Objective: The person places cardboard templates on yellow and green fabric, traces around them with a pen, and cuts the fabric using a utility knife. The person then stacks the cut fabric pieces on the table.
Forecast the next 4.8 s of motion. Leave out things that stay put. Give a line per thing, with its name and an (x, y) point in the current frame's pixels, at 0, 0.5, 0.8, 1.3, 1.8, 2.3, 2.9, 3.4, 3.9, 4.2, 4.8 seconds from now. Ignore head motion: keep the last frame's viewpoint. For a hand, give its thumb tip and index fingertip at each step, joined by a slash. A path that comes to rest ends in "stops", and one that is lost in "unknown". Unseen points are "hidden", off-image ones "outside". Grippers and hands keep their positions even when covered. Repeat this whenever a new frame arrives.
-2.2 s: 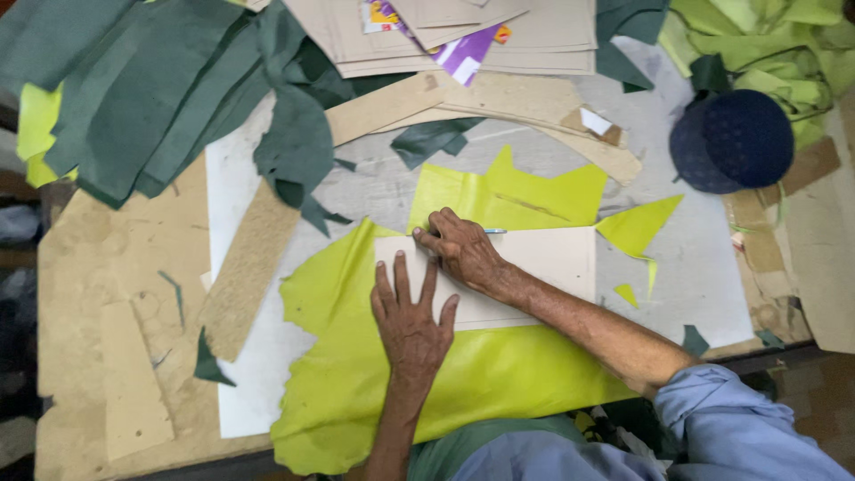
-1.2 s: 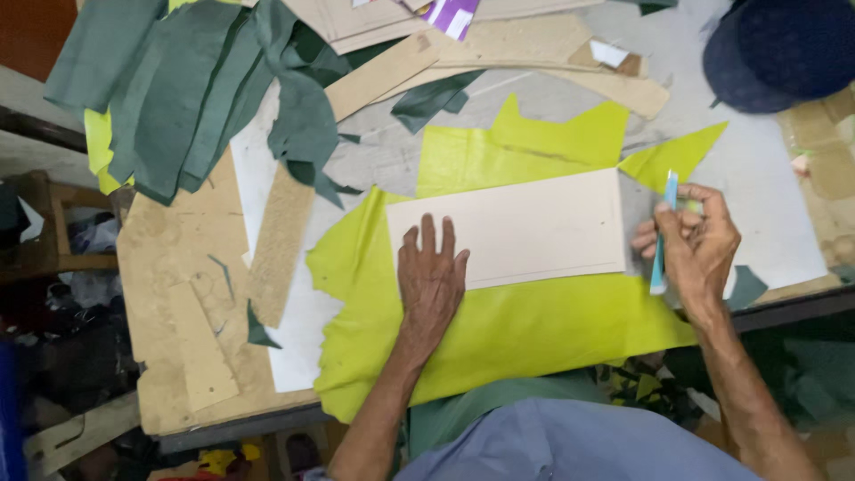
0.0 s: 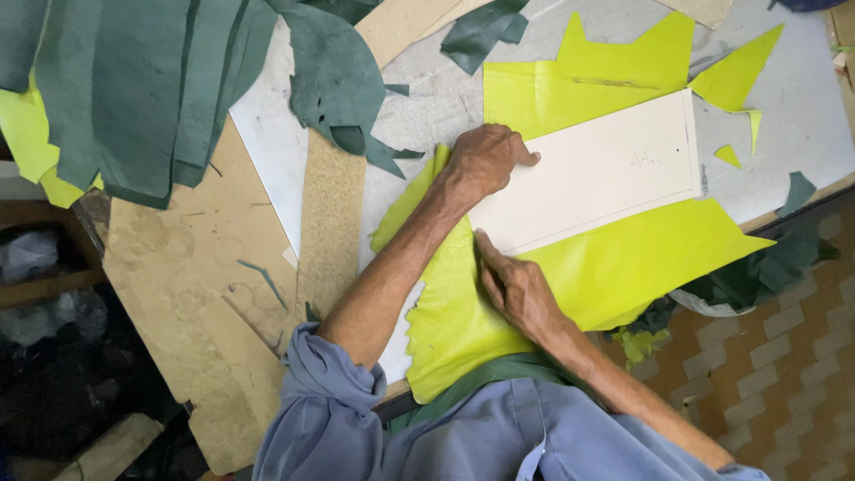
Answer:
rectangular cardboard template with orange printed side: (581, 176) (581, 176) (581, 176) (581, 176) (588, 176) (544, 57) stops
blue utility knife: (486, 273) (501, 264) (509, 259) (621, 230) (754, 194) (714, 89) outside (768, 56) (719, 155) (726, 167) (733, 131)
rectangular yellow fabric piece: hidden hidden hidden hidden hidden (700, 140) (588, 2) outside stops
long jagged yellow fabric offcut: (588, 80) (588, 80) (588, 80) (588, 80) (588, 80) (588, 80) (588, 80) (588, 80) (588, 80) (584, 83) (586, 169)
triangular yellow fabric scrap: (735, 75) (735, 75) (735, 75) (735, 75) (735, 75) (735, 75) (735, 75) (735, 75) (735, 75) (735, 75) (680, 142)
left hand: (516, 161)/(529, 156) (527, 174)/(532, 161) (526, 205)/(532, 155) (522, 211)/(534, 161) (544, 192)/(539, 132) (676, 176)/(683, 103) (487, 63)/(461, 46) (506, 126)/(482, 117) (482, 135)/(479, 121) (525, 130)/(488, 108) (555, 213)/(552, 194)
right hand: (486, 269)/(479, 229) (523, 300)/(496, 263) (528, 274)/(492, 258) (638, 241)/(599, 226) (765, 202)/(735, 187) (723, 183)/(687, 161) outside (751, 61)/(759, 44) (721, 165)/(709, 159) (726, 169)/(718, 162) (712, 143)/(734, 113)

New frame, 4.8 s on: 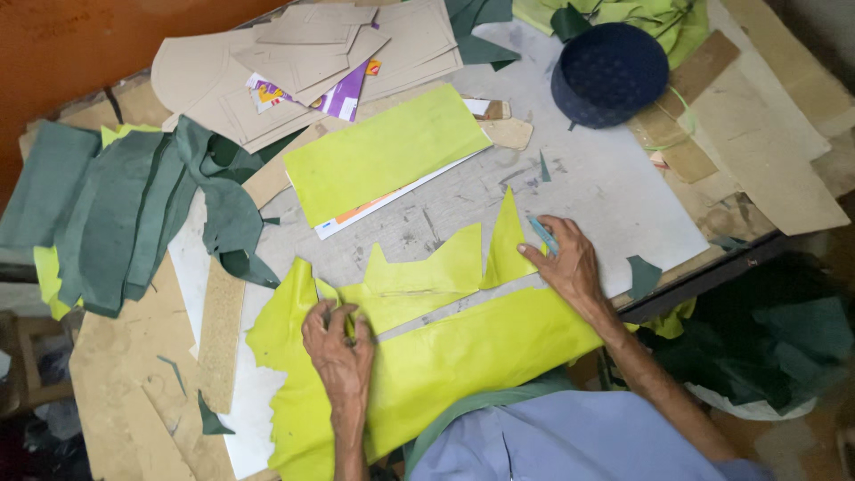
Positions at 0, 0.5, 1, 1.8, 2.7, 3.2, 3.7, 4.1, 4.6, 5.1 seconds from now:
blue utility knife: (544, 235) (508, 230) (554, 214) (464, 217) (582, 226) (786, 309) (723, 269) (649, 222) stops
large yellow fabric sheet: (441, 367) (441, 367) (441, 367) (441, 367) (441, 367) (441, 367) (441, 367) (419, 374) (414, 299) (422, 300)
long jagged yellow fabric offcut: (412, 281) (397, 301) (409, 297) (434, 277) (420, 122) (403, 72) stops
triangular yellow fabric scrap: (506, 247) (497, 255) (528, 238) (528, 210) (525, 243) hidden hidden hidden hidden hidden
thin dark green fabric sliver: (544, 167) (544, 167) (544, 167) (544, 167) (544, 167) (544, 167) (544, 167) (544, 167) (544, 167) (522, 234)
left hand: (356, 323)/(351, 308) (455, 262)/(437, 247) (478, 258)/(445, 232) (439, 216)/(432, 218) (421, 118)/(415, 111) (569, 189)/(576, 168) (376, 331)/(350, 310) (272, 360)/(243, 364) (219, 292)/(201, 300) (247, 351)/(221, 366)
right hand: (527, 247)/(543, 220) (495, 239)/(506, 216) (539, 216)/(550, 209) (477, 229)/(479, 213) (563, 253)/(555, 237) (781, 342)/(778, 325) unknown

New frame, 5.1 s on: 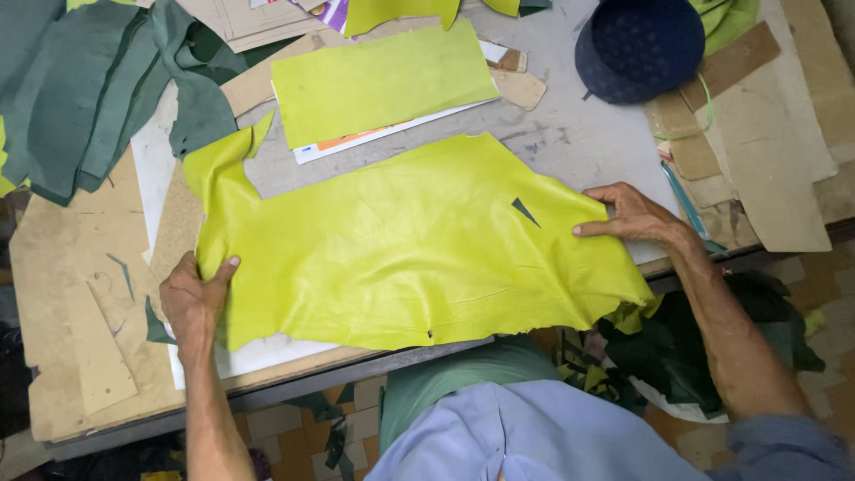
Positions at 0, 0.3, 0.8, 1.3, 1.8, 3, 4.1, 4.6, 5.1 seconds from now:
large yellow fabric sheet: (414, 254) (419, 255) (427, 240) (418, 242) (422, 233) (457, 249) (417, 255) (448, 254) (448, 254)
thin dark green fabric sliver: (524, 211) (492, 218) (494, 203) (505, 202) (508, 195) (539, 213) hidden hidden hidden
left hand: (236, 261)/(208, 270) (234, 264)/(209, 273) (212, 291)/(195, 303) (200, 291)/(188, 297) (214, 278)/(203, 284) (265, 296)/(256, 304) (322, 237)/(290, 202) (336, 161)/(312, 134) (344, 122)/(333, 117)
right hand: (577, 233)/(571, 212) (587, 205)/(576, 182) (583, 202)/(602, 183) (591, 184)/(611, 190) (630, 213)/(659, 198) (613, 229)/(630, 198) (519, 224)/(529, 182) (506, 144)/(514, 103) (476, 93)/(475, 79)

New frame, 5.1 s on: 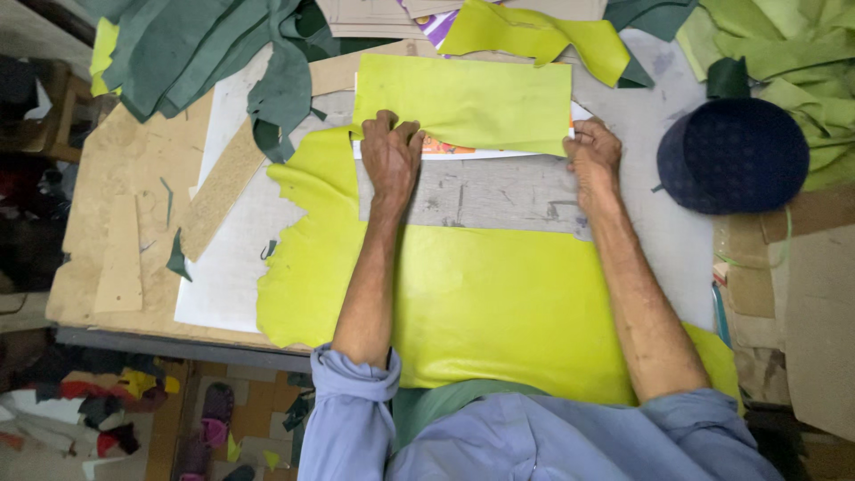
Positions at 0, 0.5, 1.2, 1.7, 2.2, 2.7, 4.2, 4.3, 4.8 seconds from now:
rectangular cardboard template with orange printed side: (465, 150) (513, 214) (445, 273) (431, 261) (425, 263) (422, 266) (403, 244) stops
blue utility knife: (721, 315) (721, 315) (721, 315) (721, 315) (721, 315) (721, 315) hidden (541, 194) (332, 187)
large yellow fabric sheet: (501, 305) (501, 305) (497, 335) (513, 316) stops
rectangular yellow fabric piece: (464, 106) (461, 63) stops
left hand: (423, 135)/(415, 126) (438, 272)/(416, 233) (301, 282)/(291, 256) (309, 254)/(321, 245) (314, 253)/(330, 232) (319, 256)/(340, 236) (349, 257)/(315, 224) (352, 259)/(312, 223) (355, 259)/(306, 215)
right hand: (565, 139)/(568, 124) (621, 266)/(616, 244) (524, 306)/(543, 281) (521, 316)/(527, 292) (521, 315)/(525, 292) (527, 325)/(534, 296) (627, 225)/(631, 212) (546, 212)/(541, 194) (317, 207)/(291, 195)

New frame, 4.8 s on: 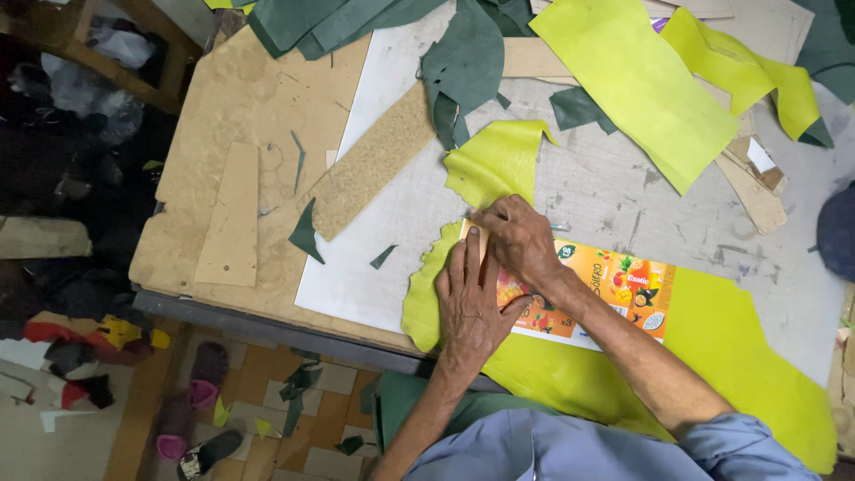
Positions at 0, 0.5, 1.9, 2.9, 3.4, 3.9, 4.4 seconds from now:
blue utility knife: (552, 227) (623, 256) hidden (538, 125) (463, 192) (460, 184) hidden
yellow fabric corner offcut: (497, 160) (497, 160) (497, 160) (493, 152) (458, 111) stops
left hand: (533, 302)/(490, 242) (539, 305)/(508, 247) (512, 294)/(499, 279) (525, 301)/(501, 275) (542, 299)/(520, 275) (548, 304)/(531, 273) (506, 292)/(536, 278)
right hand: (493, 232)/(473, 213) (567, 258)/(554, 235) (463, 294)/(429, 293) (516, 147)/(538, 121) (464, 210)/(462, 177) (472, 213)/(465, 186) (569, 338)/(551, 307)

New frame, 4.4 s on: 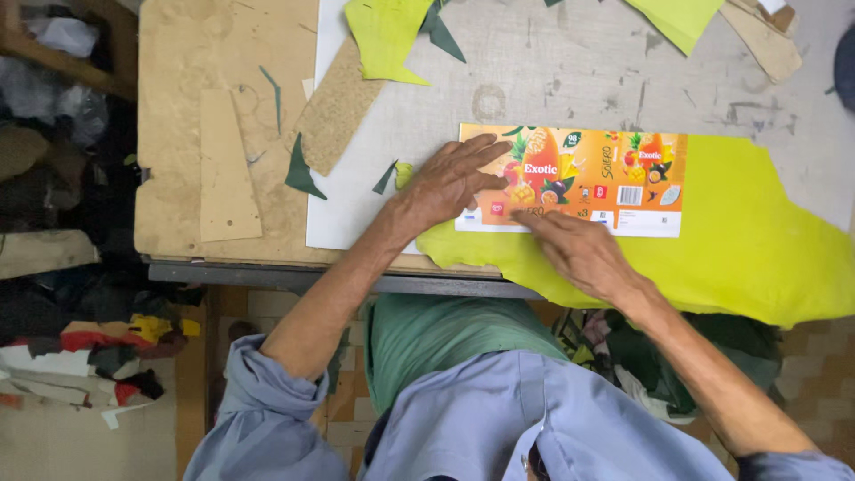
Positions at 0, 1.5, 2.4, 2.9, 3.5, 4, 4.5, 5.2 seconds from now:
rectangular cardboard template with orange printed side: (572, 182) (572, 182) (572, 182) (572, 182) (572, 182) (567, 171) (423, 53) (411, 53)
blue utility knife: hidden hidden (687, 164) (667, 185) (649, 258) (813, 185) stops
rectangular yellow fabric piece: (675, 16) (675, 16) (675, 16) (675, 16) (675, 16) (675, 16) outside (638, 119)
left hand: (474, 203)/(504, 182) (470, 196)/(509, 180) (658, 206)/(667, 167) (650, 217)/(669, 168) (641, 218)/(669, 168) (560, 174)/(580, 117) (390, 29)/outside (512, 75)/(484, 48)
right hand: (542, 240)/(521, 210) (707, 271)/(673, 234) (703, 161)/(711, 144) (681, 176)/(684, 159) (670, 281)/(673, 257) (784, 159)/(823, 131) outside/(699, 2) (673, 216)/(666, 171)

